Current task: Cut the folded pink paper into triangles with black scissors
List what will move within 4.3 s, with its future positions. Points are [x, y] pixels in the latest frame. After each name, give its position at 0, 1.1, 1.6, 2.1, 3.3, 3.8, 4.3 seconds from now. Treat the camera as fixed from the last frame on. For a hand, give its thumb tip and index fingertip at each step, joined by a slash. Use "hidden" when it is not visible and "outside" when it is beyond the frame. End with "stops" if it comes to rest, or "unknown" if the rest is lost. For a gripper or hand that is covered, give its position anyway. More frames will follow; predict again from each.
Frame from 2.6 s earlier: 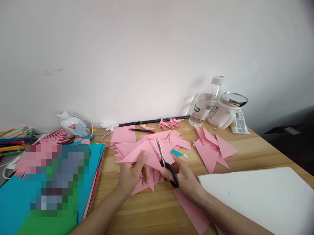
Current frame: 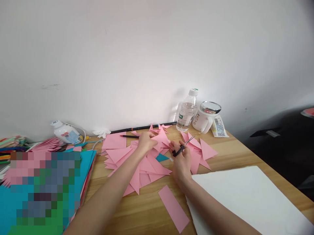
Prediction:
black-handled scissors: [181, 149] [192, 142] [160, 156] [157, 160] [170, 149] [163, 155] [163, 155]
folded pink paper triangle: [162, 139] [188, 141] [189, 151] stops
large folded pink paper triangle: hidden hidden [143, 161] [144, 161] [150, 140] [147, 145] [146, 144]
left hand: [157, 144]/[157, 142] [147, 195]/[153, 192] [135, 173]/[135, 158] [144, 156]/[139, 156] [147, 159]/[151, 153] [145, 151]/[147, 157] [143, 150]/[145, 157]
right hand: [175, 143]/[180, 141] [188, 138]/[198, 133] [152, 156]/[154, 149] [148, 167]/[152, 159] [160, 149]/[165, 146] [152, 158]/[159, 154] [152, 157]/[158, 153]

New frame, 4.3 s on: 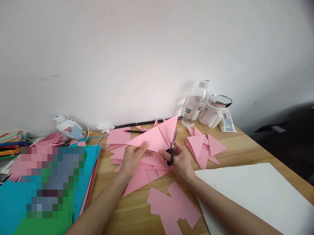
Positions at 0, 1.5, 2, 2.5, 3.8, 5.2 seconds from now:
black-handled scissors: [172, 150] [162, 167] [161, 167] [161, 167] [161, 166] [161, 164]
large folded pink paper triangle: [153, 138] [145, 134] [145, 134] [145, 134] [143, 134] [142, 134]
right hand: [160, 152]/[166, 148] [152, 175]/[149, 163] [152, 176]/[150, 164] [151, 175]/[151, 165] [152, 174]/[152, 167] [152, 172]/[153, 168]

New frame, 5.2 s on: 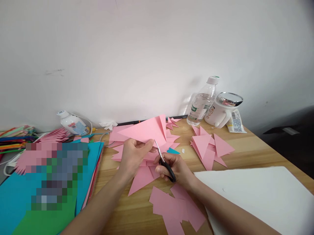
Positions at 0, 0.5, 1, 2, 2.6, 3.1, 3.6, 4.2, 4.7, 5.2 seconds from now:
left hand: [156, 140]/[155, 145] [153, 140]/[153, 146] [156, 143]/[156, 145] [157, 142]/[155, 144] [157, 142]/[155, 143] [157, 143]/[154, 143] [154, 139]/[155, 141] [150, 136]/[152, 135] [152, 139]/[153, 138] [154, 140]/[155, 142]
right hand: [155, 171]/[156, 166] [155, 175]/[155, 163] [155, 175]/[156, 162] [155, 171]/[162, 166] [155, 167]/[159, 164] [154, 168]/[159, 165] [155, 169]/[159, 165] [157, 170]/[156, 157] [159, 165]/[158, 156] [158, 166]/[160, 159]

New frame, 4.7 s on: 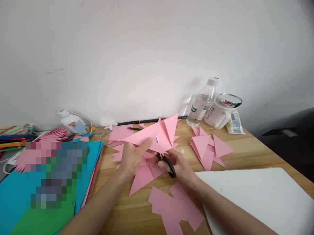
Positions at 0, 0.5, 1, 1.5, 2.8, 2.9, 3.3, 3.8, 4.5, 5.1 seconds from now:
large folded pink paper triangle: [147, 136] [148, 136] [147, 136] [146, 136] [146, 137] [146, 137] [145, 137] [144, 139] [145, 141] [147, 143]
left hand: [152, 138]/[153, 138] [154, 140]/[154, 142] [152, 141]/[152, 141] [152, 141]/[152, 143] [153, 141]/[153, 141] [153, 141]/[153, 141] [153, 140]/[153, 141] [148, 135]/[150, 137] [150, 138]/[150, 143] [154, 141]/[150, 145]
right hand: [158, 164]/[158, 156] [158, 165]/[159, 159] [157, 166]/[159, 159] [157, 165]/[159, 160] [157, 164]/[156, 157] [157, 163]/[157, 158] [157, 164]/[158, 158] [157, 164]/[166, 162] [158, 168]/[161, 159] [159, 166]/[155, 152]

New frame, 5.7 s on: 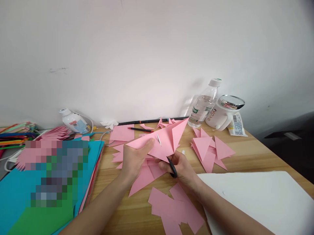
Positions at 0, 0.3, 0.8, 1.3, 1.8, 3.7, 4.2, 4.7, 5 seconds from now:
black-handled scissors: [169, 161] [169, 161] [169, 160] [168, 160] [168, 160] [157, 175] [160, 174] [162, 172] [164, 165]
large folded pink paper triangle: [149, 144] [149, 144] [149, 144] [149, 144] [150, 144] [180, 133] [236, 168] stops
four-sided pink paper piece: hidden hidden hidden hidden [169, 135] [156, 142] [162, 142] [159, 143] [174, 140]
left hand: [154, 143]/[152, 143] [154, 142]/[152, 143] [155, 143]/[153, 142] [156, 142]/[154, 143] [156, 143]/[156, 145] [195, 135]/[189, 144] [192, 146]/[190, 135] [187, 134]/[185, 127] [161, 135]/[174, 140]
right hand: [159, 165]/[156, 155] [159, 166]/[158, 156] [158, 165]/[166, 163] [157, 165]/[167, 165] [158, 165]/[159, 157] [153, 182]/[151, 179] unknown

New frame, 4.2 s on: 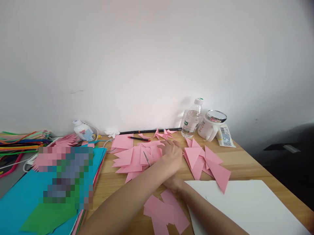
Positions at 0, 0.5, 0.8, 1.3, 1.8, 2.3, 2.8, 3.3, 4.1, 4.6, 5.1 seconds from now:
black-handled scissors: [152, 177] [154, 176] [155, 170] [165, 156] [165, 157] [161, 159] [164, 155] [154, 167] stops
four-sided pink paper piece: [157, 150] [153, 151] [160, 148] [149, 159] [147, 161] [145, 163] [146, 147] [142, 142] [143, 144] stops
left hand: [182, 155]/[181, 145] [176, 143]/[175, 138] [151, 144]/[160, 148] [143, 155]/[146, 157] [147, 152]/[138, 160] [145, 151]/[136, 159] [147, 150]/[149, 155] [143, 147]/[147, 151] [144, 153]/[146, 161] stops

